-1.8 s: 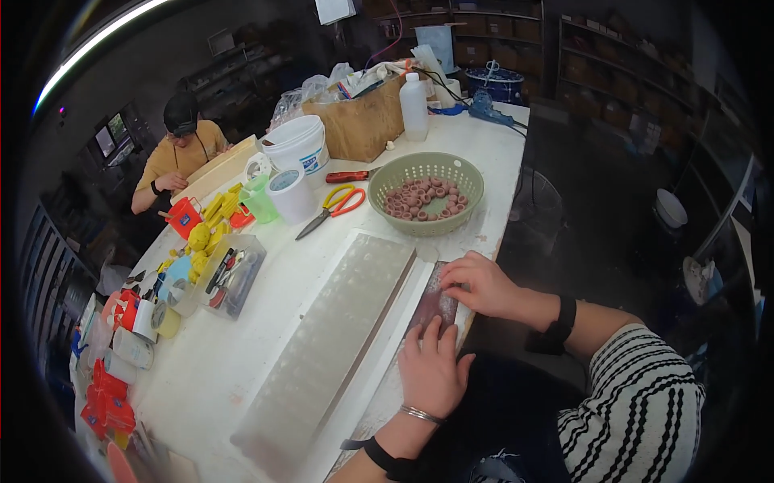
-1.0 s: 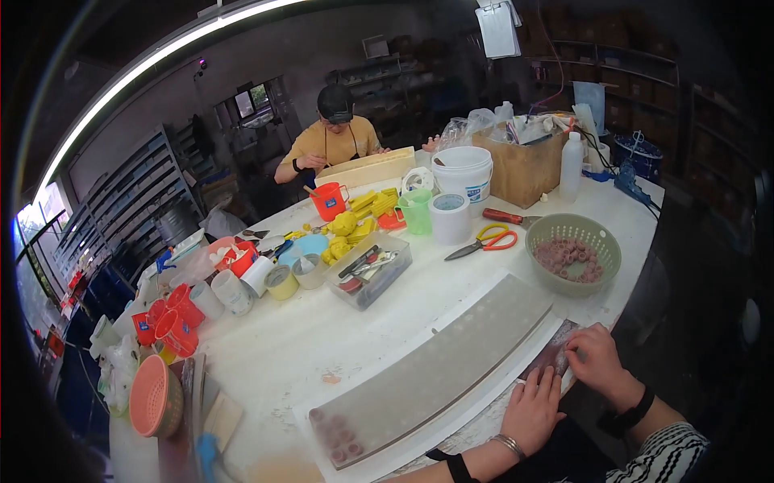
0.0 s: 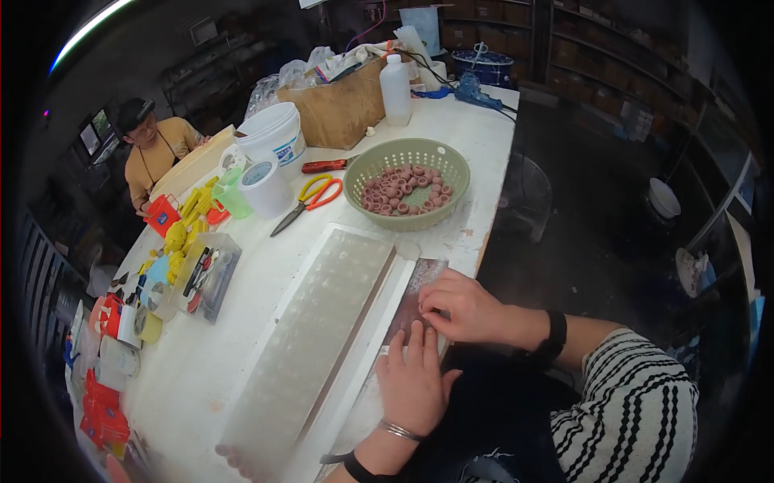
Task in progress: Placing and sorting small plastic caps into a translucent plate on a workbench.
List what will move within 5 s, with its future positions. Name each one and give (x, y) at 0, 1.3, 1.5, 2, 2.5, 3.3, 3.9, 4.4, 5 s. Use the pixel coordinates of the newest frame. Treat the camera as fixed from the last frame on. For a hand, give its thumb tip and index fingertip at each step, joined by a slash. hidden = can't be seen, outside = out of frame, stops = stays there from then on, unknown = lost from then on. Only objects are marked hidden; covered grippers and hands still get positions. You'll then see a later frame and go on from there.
small dusty-pink plastic cap: (423, 312) hidden hidden hidden hidden (437, 330) (430, 327) (436, 311) (424, 296)
left hand: (453, 372)/(430, 328) (460, 368)/(438, 325) (460, 368)/(436, 326) (461, 366)/(437, 324) (463, 371)/(441, 328) (421, 339)/(437, 355) (423, 339)/(440, 343) (463, 367)/(430, 326) (469, 373)/(433, 328)
right hand: (428, 314)/(432, 314) (456, 251)/(459, 255) (436, 310)/(441, 312) (447, 275)/(450, 276) (462, 247)/(464, 248) (446, 325)/(431, 324) (443, 316)/(425, 324) (442, 317)/(440, 312) (432, 297)/(431, 297)

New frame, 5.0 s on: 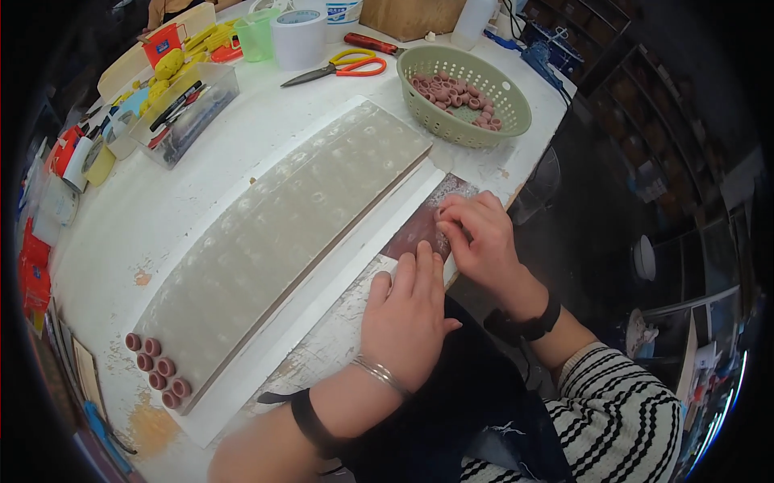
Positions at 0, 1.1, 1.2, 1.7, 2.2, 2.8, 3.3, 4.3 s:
small dusty-pink plastic cap: (439, 217) (447, 197) (451, 234) (494, 241) (442, 244) (147, 325) (145, 330) (146, 331)
right hand: (446, 223)/(449, 222) (453, 204)/(455, 199) (459, 240)/(460, 236) (505, 234)/(496, 225) (462, 229)/(439, 227) (167, 316)/(168, 311) (170, 319)/(163, 315) (163, 292)/(156, 290)

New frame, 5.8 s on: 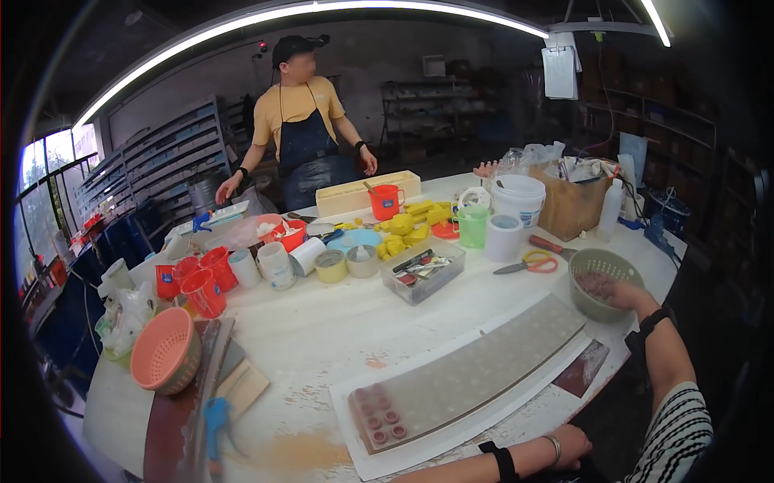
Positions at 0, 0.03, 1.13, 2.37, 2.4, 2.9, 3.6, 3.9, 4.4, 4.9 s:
left hand: (571, 468)/(575, 455) (571, 468)/(575, 455) (583, 412)/(590, 394) (572, 422)/(578, 389) stops
right hand: (605, 311)/(603, 300) (604, 310)/(602, 300) (618, 282)/(611, 287) (588, 369)/(593, 364) (588, 368)/(593, 363) (595, 365)/(600, 361) (587, 379)/(593, 377) (586, 380)/(593, 378) (583, 382)/(587, 381) (586, 376)/(591, 376)

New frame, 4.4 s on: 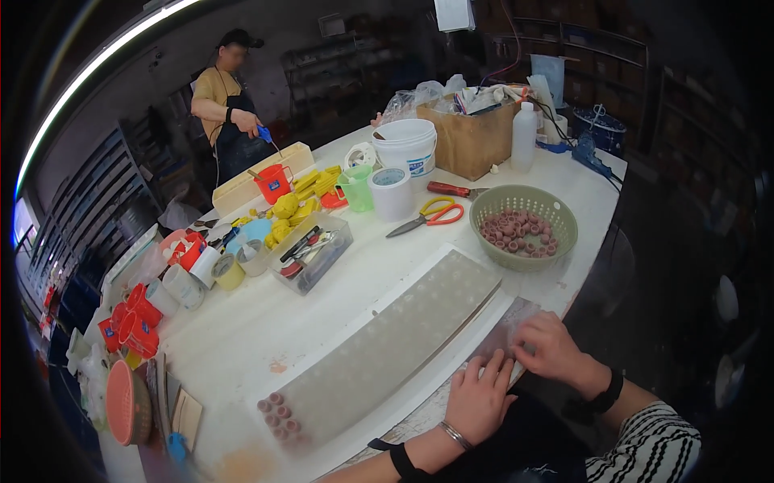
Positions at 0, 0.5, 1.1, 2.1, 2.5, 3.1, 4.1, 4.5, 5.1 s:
right hand: (517, 347)/(522, 346) (519, 341)/(526, 340) (526, 329)/(532, 327) (531, 320)/(536, 320) (525, 323)/(528, 322) (538, 306)/(542, 305) (555, 318)/(555, 318) (521, 360)/(510, 365) (526, 362)/(532, 355)

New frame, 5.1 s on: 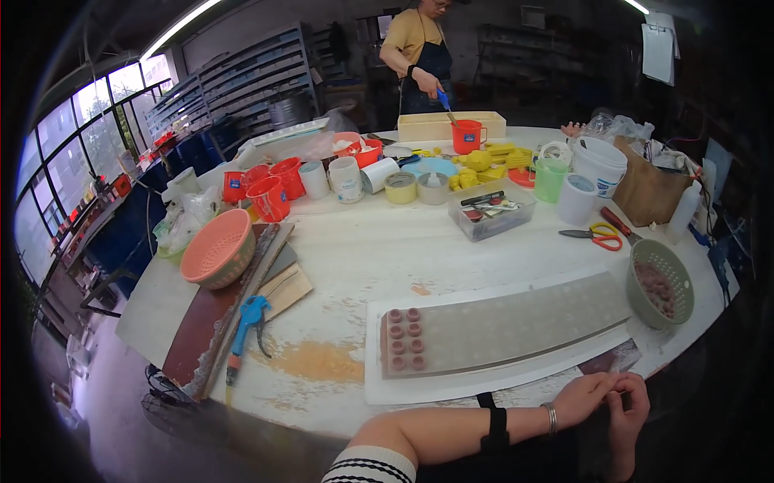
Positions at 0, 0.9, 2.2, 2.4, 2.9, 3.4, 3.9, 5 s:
small dusty-pink plastic cap: hidden (460, 340) (435, 362) stops
left hand: (616, 373)/(608, 393) outside/(567, 469) (553, 478)/(567, 462) (545, 481)/(559, 465) (546, 481)/(562, 464) (548, 475)/(559, 461) (595, 435)/(600, 428) (577, 424)/(596, 389)
right hand: (610, 394)/(616, 391) (469, 349)/(467, 344) (449, 374)/(443, 366) (454, 372)/(445, 367) (640, 270)/(640, 262) (648, 294)/(651, 284) (664, 284)/(665, 276) (623, 374)/(627, 372)

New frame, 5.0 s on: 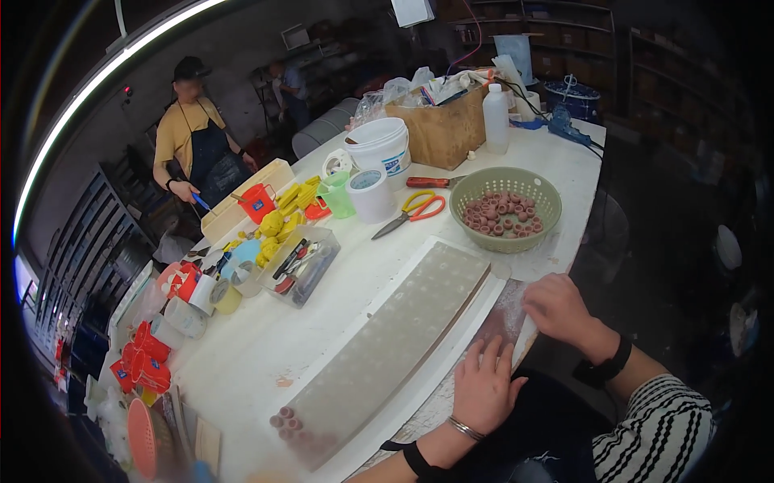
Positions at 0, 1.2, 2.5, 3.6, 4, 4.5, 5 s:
small dusty-pink plastic cap: hidden hidden hidden (509, 350) (498, 334) (334, 426) (326, 419)
left hand: (519, 380)/(509, 344) (518, 386)/(509, 348) (515, 386)/(509, 346) (518, 357)/(505, 350) (478, 341)/(487, 340) (558, 403)/(556, 397) (561, 401)/(559, 392)
right hand: (528, 308)/(531, 305) (509, 336)/(510, 334) (534, 283)/(537, 282) (516, 344)/(501, 355) (507, 330)/(500, 338) (343, 429)/(340, 424) (338, 422)/(329, 419)

